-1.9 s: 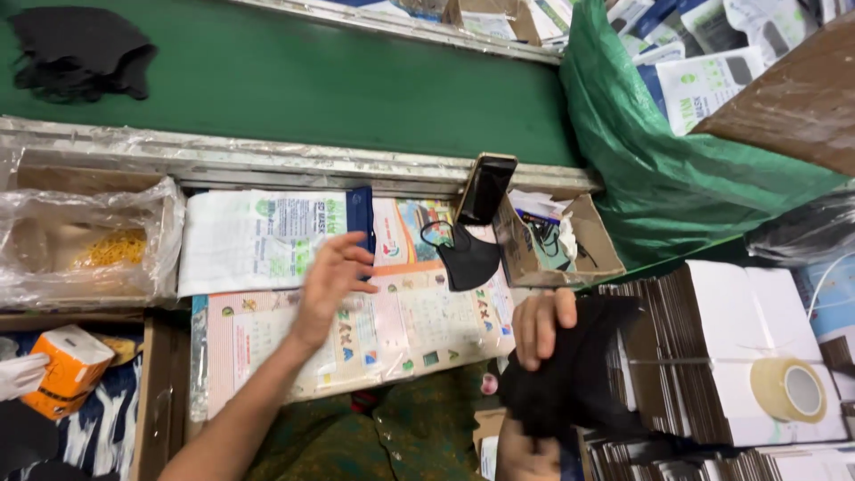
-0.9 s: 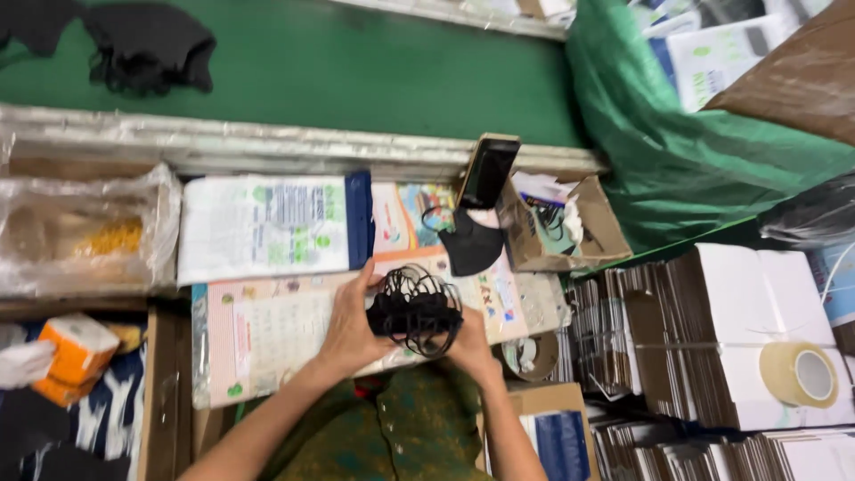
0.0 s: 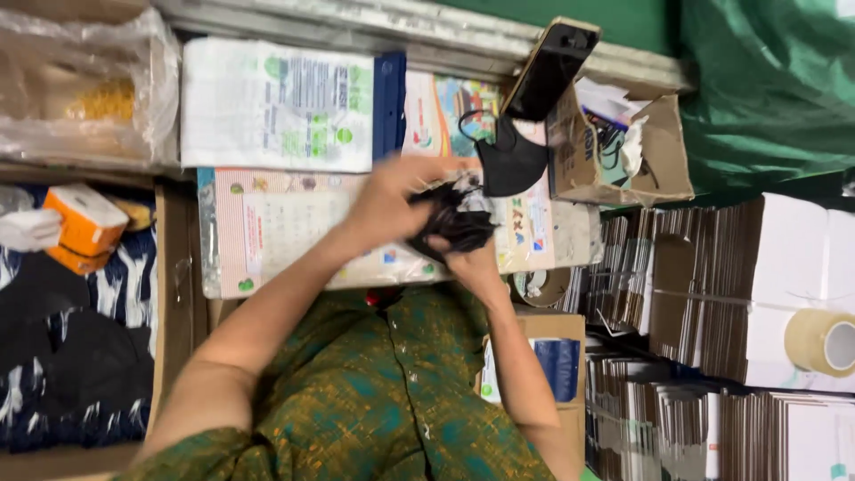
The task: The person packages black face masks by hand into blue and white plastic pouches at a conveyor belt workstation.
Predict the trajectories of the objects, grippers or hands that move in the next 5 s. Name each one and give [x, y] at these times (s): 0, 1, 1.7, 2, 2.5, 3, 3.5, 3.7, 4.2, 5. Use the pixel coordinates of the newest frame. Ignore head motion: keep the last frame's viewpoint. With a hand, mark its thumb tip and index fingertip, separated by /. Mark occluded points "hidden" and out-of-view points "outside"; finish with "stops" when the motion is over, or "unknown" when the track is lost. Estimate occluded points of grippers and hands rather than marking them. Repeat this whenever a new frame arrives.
stack of black masks: [452, 220] [470, 179] [477, 197] hidden hidden hidden hidden hidden hidden hidden
stack of black masks: outside outside outside outside outside outside outside outside [468, 133] [452, 199]
blue and white plastic pouch: [294, 107] [397, 141] [430, 237] [468, 223] [507, 214] [486, 92] hidden hidden hidden hidden
left hand: [439, 207]/[441, 178] [432, 169]/[445, 109] [464, 240]/[475, 193] [476, 219]/[481, 197] [510, 208]/[507, 197] [471, 10]/outside outside outside [424, 113]/[420, 53] [439, 225]/[442, 187]
right hand: [432, 246]/[439, 226] [471, 192]/[495, 164] [483, 234]/[482, 210] [493, 236]/[488, 219] [514, 209]/[528, 202] [574, 104]/[587, 100] [669, 27]/[676, 10] [566, 103]/[565, 89] [487, 139]/[497, 69] [476, 214]/[557, 165]

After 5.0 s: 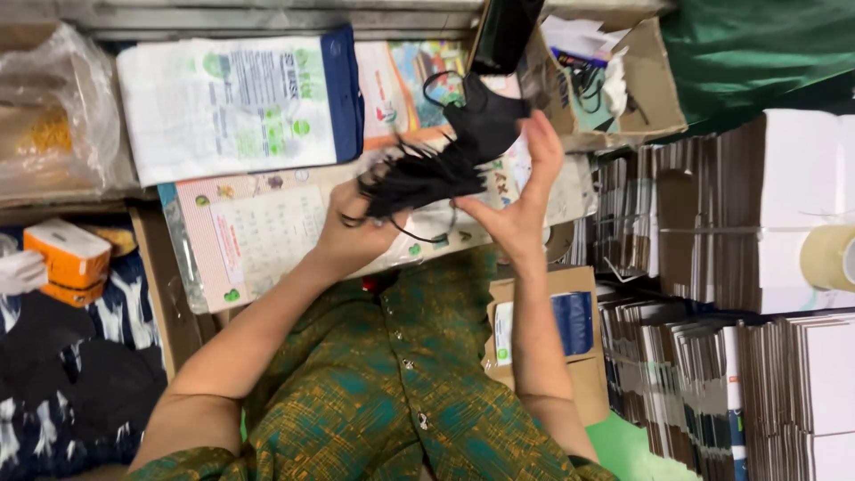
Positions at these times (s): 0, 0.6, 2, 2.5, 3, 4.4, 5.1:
stack of black masks: [421, 180] [420, 211] [402, 143] [472, 177] hidden hidden hidden
stack of black masks: hidden hidden hidden hidden hidden outside [413, 33]
blue and white plastic pouch: [240, 107] [240, 107] [349, 108] [374, 168] [427, 190] hidden hidden
blue and white plastic pouch: hidden hidden hidden [435, 130] [398, 146] stops
left hand: [416, 207]/[412, 168] [407, 231]/[410, 195] [373, 125]/[381, 112] [459, 198]/[467, 153] [452, 202]/[455, 162] outside [379, 40]/[382, 12]
right hand: [452, 190]/[528, 125] [419, 212]/[418, 152] [405, 159]/[414, 140] [473, 212]/[473, 190] [468, 205]/[466, 184] outside outside

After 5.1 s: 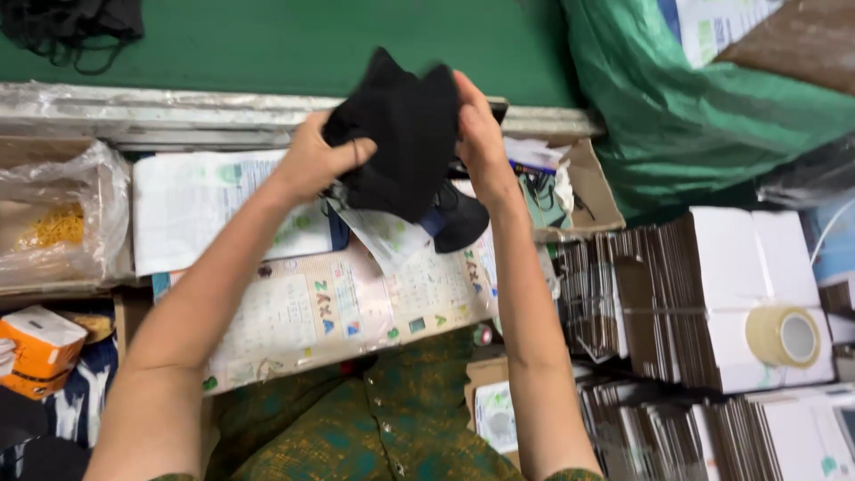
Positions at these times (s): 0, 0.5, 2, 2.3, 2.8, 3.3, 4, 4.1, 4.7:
stack of black masks: [397, 138] [582, 331] [475, 267] [535, 271] [454, 256] [449, 246] hidden hidden hidden
blue and white plastic pouch: [394, 234] [394, 234] [394, 234] [391, 215] [379, 230] [399, 242] [509, 248] [514, 249] [485, 171]
left hand: [370, 140]/[372, 121] [345, 213]/[345, 175] [462, 258]/[460, 222] [420, 246]/[405, 229] [406, 256]/[405, 256] [451, 268]/[450, 218] [468, 255]/[474, 227] [467, 246]/[474, 236] [433, 170]/[434, 166]
right hand: [462, 116]/[457, 81] [523, 235]/[535, 200] [459, 298]/[470, 276] [509, 279]/[532, 263] [438, 272]/[450, 252] [446, 271]/[450, 254] [486, 264]/[488, 244] [493, 258]/[501, 239] [486, 202]/[500, 194]

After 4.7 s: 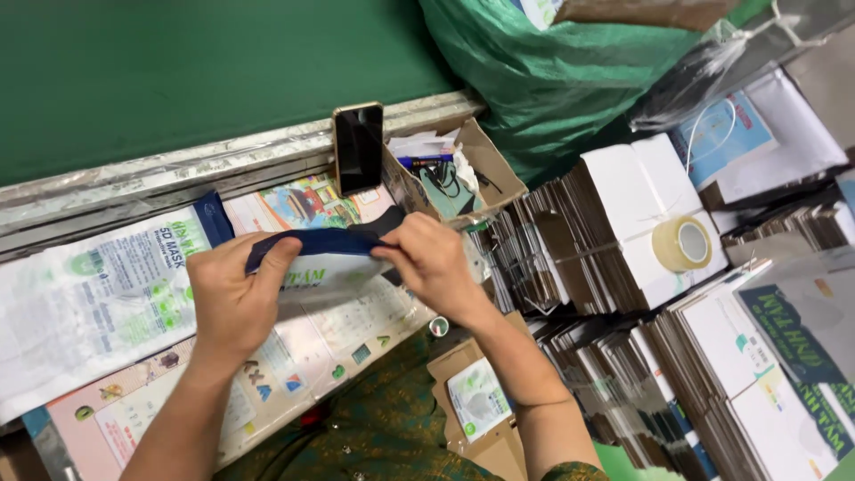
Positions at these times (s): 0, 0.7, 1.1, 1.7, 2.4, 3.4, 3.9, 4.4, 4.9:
stack of black masks: hidden hidden hidden hidden hidden outside outside [323, 261] [323, 261]
blue and white plastic pouch: [327, 267] outside hidden hidden hidden hidden hidden hidden hidden
left hand: [300, 241]/[301, 233] [338, 283]/[332, 251] [330, 275]/[328, 253] [333, 341]/[330, 317] [342, 287]/[341, 271] outside outside [240, 274]/[230, 236] [336, 313]/[311, 282]
right hand: [373, 248]/[384, 235] outside [623, 12]/outside unknown

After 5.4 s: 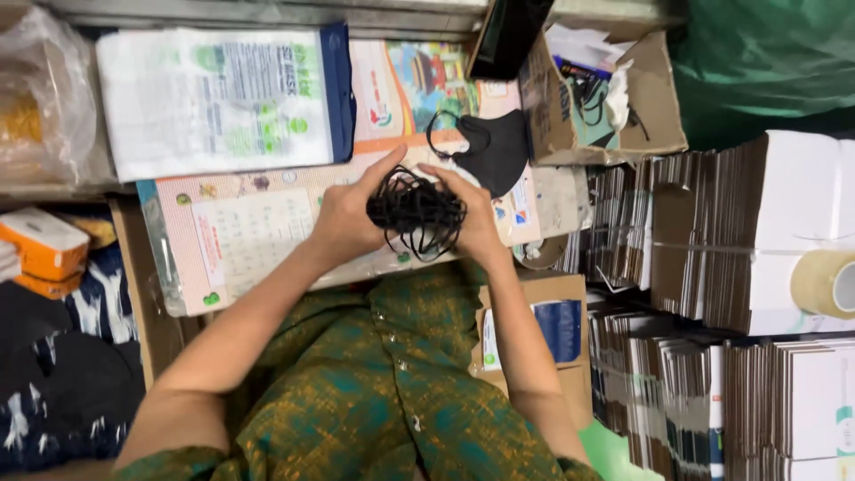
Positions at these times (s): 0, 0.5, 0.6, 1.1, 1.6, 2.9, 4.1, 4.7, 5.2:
stack of black masks: [417, 211] [431, 176] [449, 162] [430, 140] [421, 134] hidden hidden hidden hidden
stack of black masks: outside outside outside outside outside hidden outside outside [575, 212]
blue and white plastic pouch: [224, 100] [224, 100] [224, 100] [320, 81] [329, 78] [456, 168] hidden hidden hidden
left hand: [408, 208]/[402, 138] [400, 169]/[422, 133] [346, 83]/[345, 72] [360, 110]/[360, 110] [408, 131]/[400, 67] [493, 176]/[487, 165] outside outside [376, 155]/[365, 68]
right hand: [420, 215]/[424, 164] [412, 208]/[424, 177] [426, 184]/[442, 163] [421, 159]/[439, 123] [429, 155]/[437, 126] [511, 174]/[518, 181] [609, 61]/[597, 44] [511, 44]/outside [599, 161]/[582, 119]

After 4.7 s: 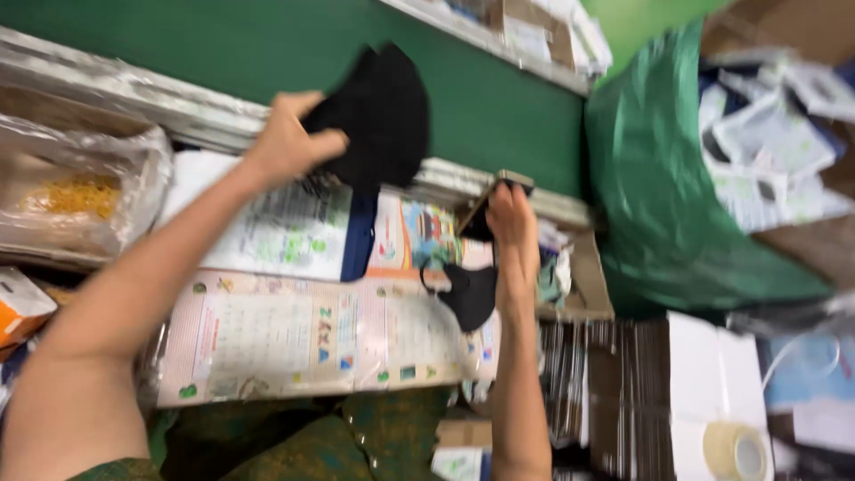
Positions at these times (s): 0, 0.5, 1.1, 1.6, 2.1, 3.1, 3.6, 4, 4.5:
stack of black masks: [374, 120] [557, 376] [447, 316] [424, 346] [414, 335] [438, 306] [438, 310] [497, 320] hidden
blue and white plastic pouch: [270, 220] [270, 220] [270, 220] [270, 220] [270, 220] [257, 222] [360, 254] [429, 329] [423, 335]
left hand: [338, 137]/[339, 121] [395, 298]/[396, 234] [414, 323]/[411, 300] [397, 369]/[397, 288] [401, 359]/[408, 288] [353, 220]/[349, 223] [414, 276]/[423, 228] [453, 299]/[457, 259] [440, 339]/[449, 309]
right hand: [505, 244]/[515, 192] [560, 331]/[547, 298] [454, 328]/[504, 289] [417, 361]/[422, 327] [395, 367]/[412, 312] [420, 317]/[446, 286] [427, 301]/[447, 280] [460, 323]/[465, 315] [448, 339]/[439, 322]

